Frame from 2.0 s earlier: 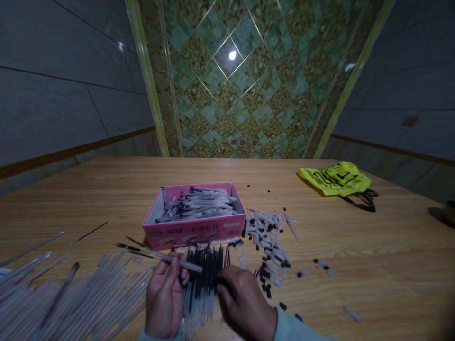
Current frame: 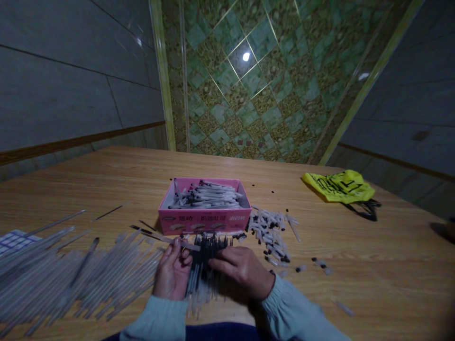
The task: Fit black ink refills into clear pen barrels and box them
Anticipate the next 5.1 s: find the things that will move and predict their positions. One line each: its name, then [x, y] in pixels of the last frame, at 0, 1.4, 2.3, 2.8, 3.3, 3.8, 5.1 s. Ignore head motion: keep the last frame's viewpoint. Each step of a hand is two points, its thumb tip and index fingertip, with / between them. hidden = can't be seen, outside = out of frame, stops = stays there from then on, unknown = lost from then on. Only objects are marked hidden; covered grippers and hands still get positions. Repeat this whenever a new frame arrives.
clear pen barrel: [181, 244] [202, 250] [203, 249] [203, 248] [199, 248] [200, 250] [199, 274]
black ink refill: [209, 264] [228, 253] hidden hidden hidden hidden hidden
pile of pen caps and black plugs: [270, 235] [270, 235] [274, 244] [269, 233] stops
small black end plug: hidden hidden hidden hidden hidden [241, 280] [229, 279]
left hand: [183, 242]/[180, 241] [205, 251]/[201, 245] [205, 251]/[202, 246] [203, 249]/[201, 245] [198, 247]/[198, 243] [200, 251]/[199, 248] [205, 270]/[195, 270]
right hand: [219, 268]/[212, 264] [234, 264]/[234, 246] [284, 302]/[292, 254] [243, 272]/[251, 233] [247, 254]/[246, 241] [246, 281]/[246, 279] [230, 283]/[229, 283]

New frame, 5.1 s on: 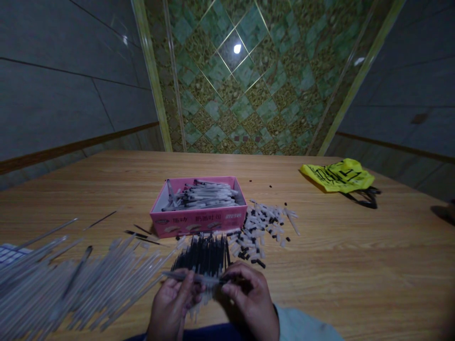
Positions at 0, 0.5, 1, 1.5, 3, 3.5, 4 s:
left hand: [198, 273]/[189, 274] [198, 274]/[189, 274] [203, 276]/[192, 277] [200, 275]/[191, 275] [197, 276]/[194, 270] [203, 278]/[205, 267] [198, 276]/[205, 267]
right hand: [224, 286]/[223, 284] [224, 285]/[223, 285] [226, 276]/[227, 295] [222, 287]/[225, 294] [219, 292]/[222, 311] [220, 282]/[220, 308] [237, 254]/[234, 257]

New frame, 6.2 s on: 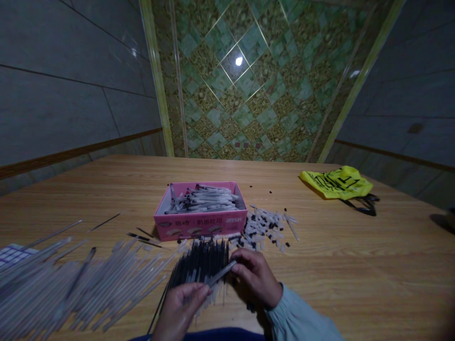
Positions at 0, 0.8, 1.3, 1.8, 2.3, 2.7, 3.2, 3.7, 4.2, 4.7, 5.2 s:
clear pen barrel: [212, 281] [224, 242] [237, 210] [220, 198] hidden hidden hidden hidden hidden hidden hidden
clear pen barrel: hidden hidden hidden [182, 280] [188, 276] [186, 276] [186, 277] [184, 275] [178, 277] [179, 275] [174, 275]
right hand: [233, 267]/[232, 266] [245, 244]/[245, 253] [248, 213]/[249, 213] [228, 198]/[230, 194] [234, 280]/[236, 271] [231, 290]/[226, 294] [224, 293]/[226, 293] [220, 306]/[222, 303] [215, 287]/[212, 284] [218, 289]/[209, 286] [233, 292]/[228, 288]

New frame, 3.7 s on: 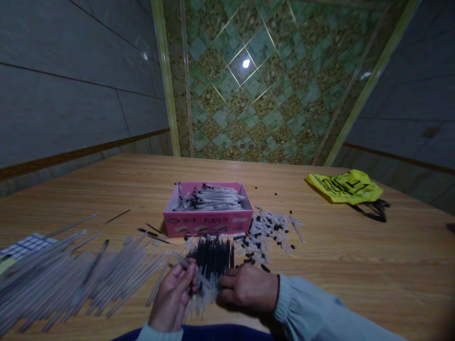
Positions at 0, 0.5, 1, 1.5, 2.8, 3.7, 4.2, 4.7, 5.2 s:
clear pen barrel: [193, 269] [187, 271] [188, 269] [183, 269] [188, 267] [196, 270] stops
left hand: [197, 266]/[194, 262] [193, 264]/[191, 261] [192, 265]/[189, 260] [186, 269]/[186, 261] [189, 268]/[189, 265] [202, 266]/[194, 269] [205, 269]/[197, 273] stops
right hand: [226, 301]/[228, 298] [222, 283]/[219, 280] [224, 285]/[216, 282] [242, 285]/[238, 280] [241, 269]/[238, 270] [225, 273]/[226, 268] [227, 272]/[226, 275] [225, 270]/[229, 283] [224, 274]/[227, 281]

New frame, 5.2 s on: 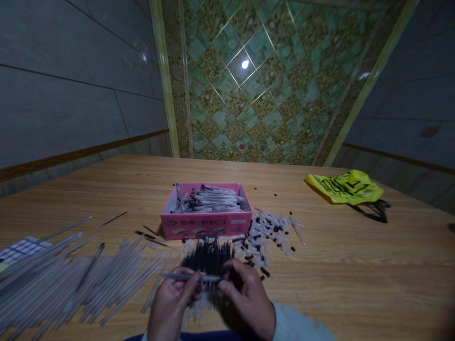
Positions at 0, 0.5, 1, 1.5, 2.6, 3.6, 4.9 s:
clear pen barrel: [192, 278] [192, 278] [190, 275] [189, 274] [204, 273] [209, 284] [209, 290]
clear pen cap: hidden hidden hidden hidden [241, 247] [225, 271] [226, 281]
left hand: [202, 273]/[196, 276] [202, 273]/[196, 275] [197, 270]/[193, 269] [197, 270]/[192, 270] [201, 274]/[203, 273] [209, 282]/[211, 296] [211, 288]/[213, 298]
right hand: [222, 280]/[225, 287] [221, 278]/[224, 298] [242, 257]/[238, 259] [220, 289]/[219, 285] [242, 255]/[238, 251] [229, 269]/[224, 270] [229, 274]/[236, 286]

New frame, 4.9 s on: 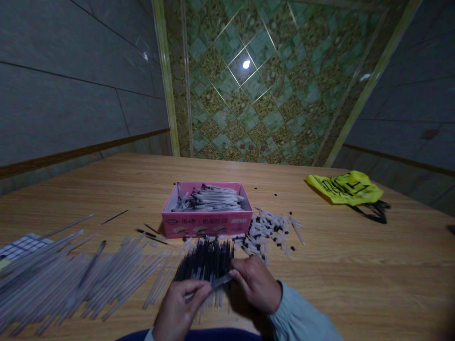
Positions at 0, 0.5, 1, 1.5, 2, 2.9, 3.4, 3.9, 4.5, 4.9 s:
clear pen barrel: [210, 287] [209, 289] [226, 221] [219, 200] hidden hidden hidden hidden hidden hidden
clear pen barrel: hidden hidden hidden hidden [195, 274] [197, 274] [197, 275] [190, 272] [199, 278] [183, 270]
black ink refill: hidden hidden hidden hidden hidden hidden [223, 281] [226, 288] [226, 301] hidden
left hand: [212, 286]/[214, 295] [212, 287]/[216, 289] [173, 264]/[175, 258] [163, 279]/[169, 267] [202, 272]/[199, 270] [204, 270]/[202, 271] [203, 269]/[201, 271] [189, 273]/[191, 266] [200, 275]/[198, 272] [185, 268]/[181, 267]
right hand: [230, 272]/[237, 284] [229, 270]/[235, 285] [251, 224]/[244, 232] [230, 203]/[230, 200] [254, 268]/[252, 267] [237, 285]/[229, 286] [229, 287]/[227, 291] [243, 294]/[237, 296] [234, 311]/[227, 313] [243, 270]/[242, 266]

